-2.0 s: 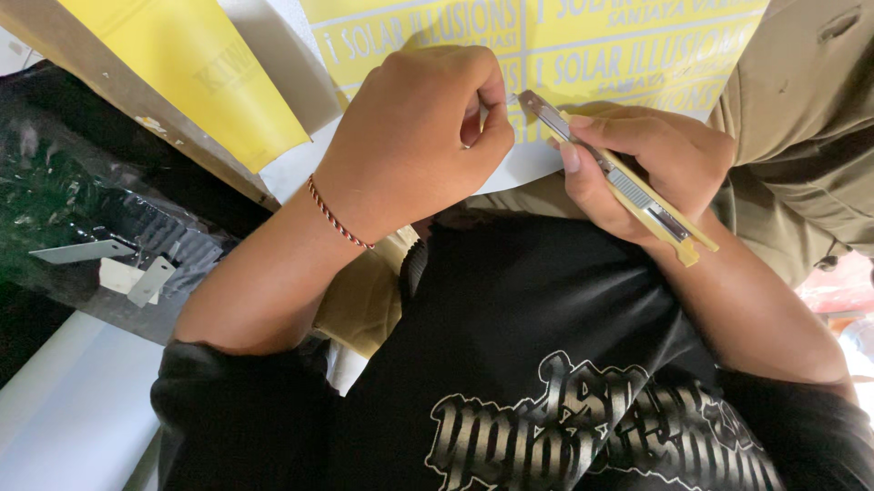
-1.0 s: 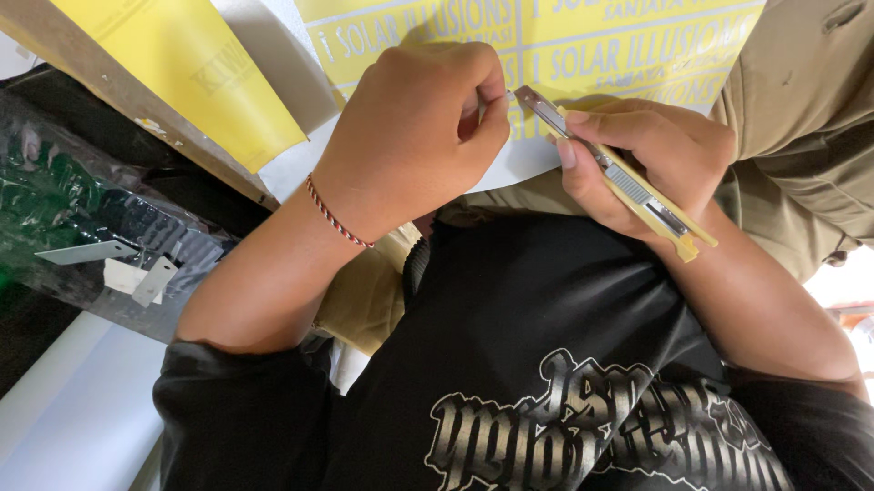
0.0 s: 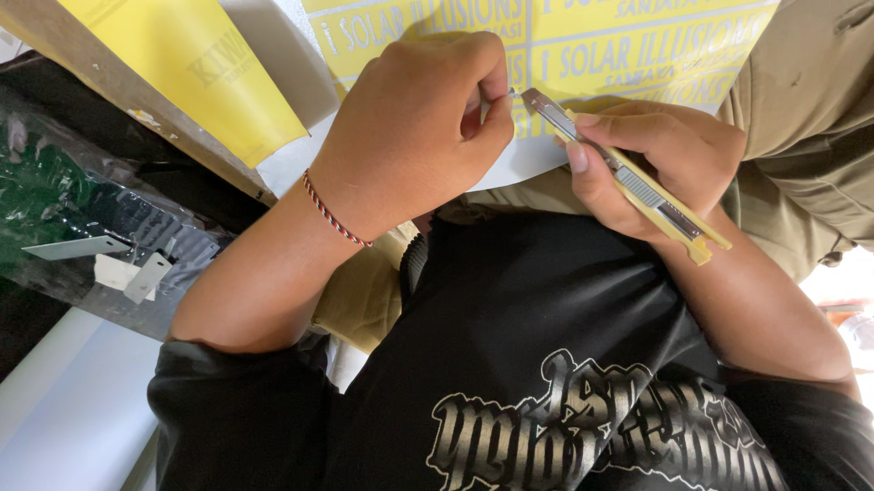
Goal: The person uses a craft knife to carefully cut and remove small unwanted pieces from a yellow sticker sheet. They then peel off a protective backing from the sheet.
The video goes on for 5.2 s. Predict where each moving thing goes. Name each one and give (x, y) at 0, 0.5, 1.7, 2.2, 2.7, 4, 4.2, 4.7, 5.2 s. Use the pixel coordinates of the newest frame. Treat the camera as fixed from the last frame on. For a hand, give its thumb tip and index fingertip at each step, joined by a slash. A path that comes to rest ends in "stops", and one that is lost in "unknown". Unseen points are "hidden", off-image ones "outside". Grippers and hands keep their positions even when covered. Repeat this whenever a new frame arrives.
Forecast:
left hand: (507, 100)/(481, 98) (506, 101)/(480, 97) (501, 100)/(476, 94) (503, 98)/(475, 93) (501, 96)/(472, 96) (489, 96)/(470, 91) (499, 96)/(468, 92) (497, 98)/(469, 93) (502, 92)/(472, 89)
right hand: (566, 144)/(595, 120) (566, 141)/(593, 120) (570, 142)/(596, 122) (566, 144)/(593, 124) (557, 136)/(577, 120) stops

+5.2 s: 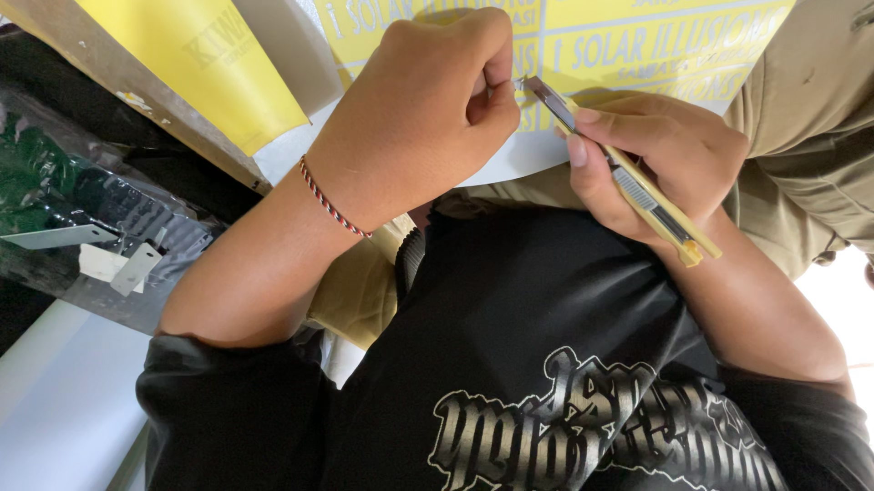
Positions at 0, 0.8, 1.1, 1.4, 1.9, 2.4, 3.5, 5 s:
thin strip of sticker vinyl: (519, 83) (519, 82) (520, 84) (518, 85) (516, 86) (513, 78) (502, 68) (498, 67)
left hand: (515, 88)/(485, 83) (502, 89)/(481, 80) (501, 90)/(479, 81) (498, 89)/(478, 81) (494, 88)/(478, 79) (485, 83)/(470, 68) (477, 78)/(449, 75) (476, 76)/(446, 66)
right hand: (571, 134)/(596, 115) (570, 127)/(596, 110) (573, 129)/(599, 113) (571, 129)/(598, 115) (576, 139)/(601, 121) (569, 131)/(611, 104) (564, 120)/(599, 94) (557, 116)/(586, 94)

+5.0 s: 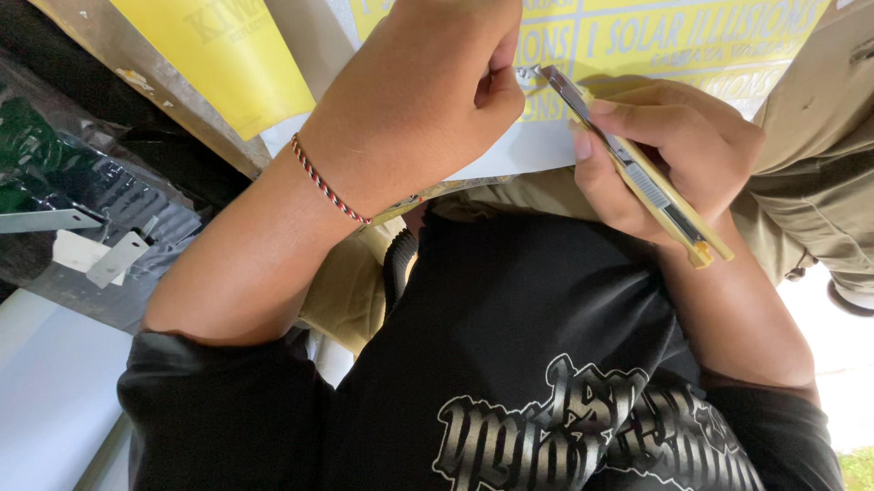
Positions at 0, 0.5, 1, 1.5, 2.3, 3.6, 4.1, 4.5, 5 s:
thin strip of sticker vinyl: (527, 72) (526, 74) (523, 75) (523, 77) (521, 76) (514, 71) (519, 71) (517, 71) (507, 74)
left hand: (502, 80)/(477, 67) (501, 78)/(477, 69) (498, 82)/(478, 67) (503, 83)/(478, 66) (490, 84)/(472, 79) (484, 80)/(464, 72) (500, 76)/(475, 56) (492, 75)/(470, 59) (478, 80)/(462, 74)

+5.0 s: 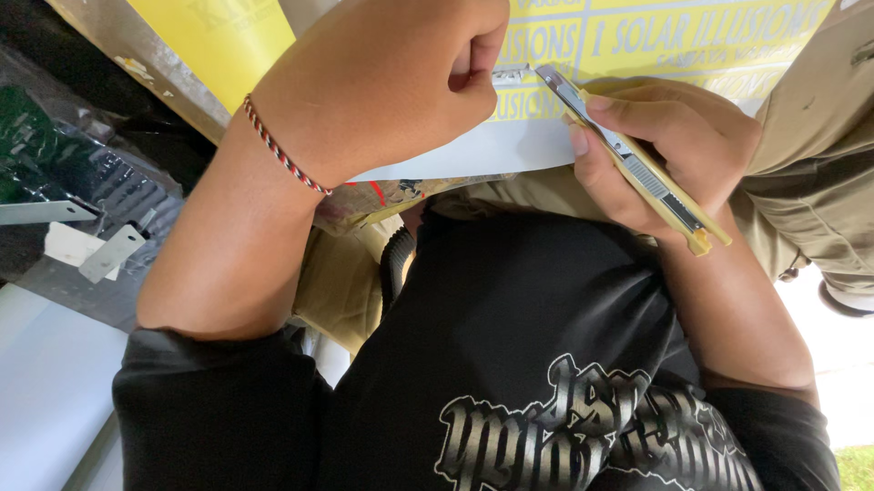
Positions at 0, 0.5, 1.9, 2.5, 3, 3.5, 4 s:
left hand: (481, 80)/(464, 73) (476, 87)/(455, 73) (475, 84)/(461, 68) (468, 90)/(451, 76) (468, 83)/(454, 60) (470, 77)/(452, 52) (475, 75)/(454, 52)

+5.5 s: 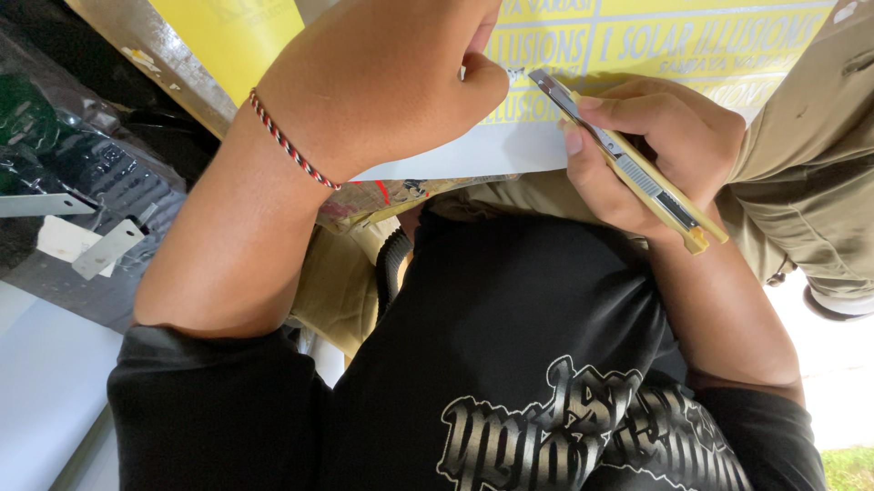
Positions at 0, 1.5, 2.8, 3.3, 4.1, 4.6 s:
thin strip of sticker vinyl: (515, 72) (497, 70) stops
left hand: (479, 62)/(456, 47) (454, 79)/(444, 76) (455, 88)/(442, 68) (453, 87)/(442, 71) (463, 77)/(448, 59) (466, 77)/(443, 60)

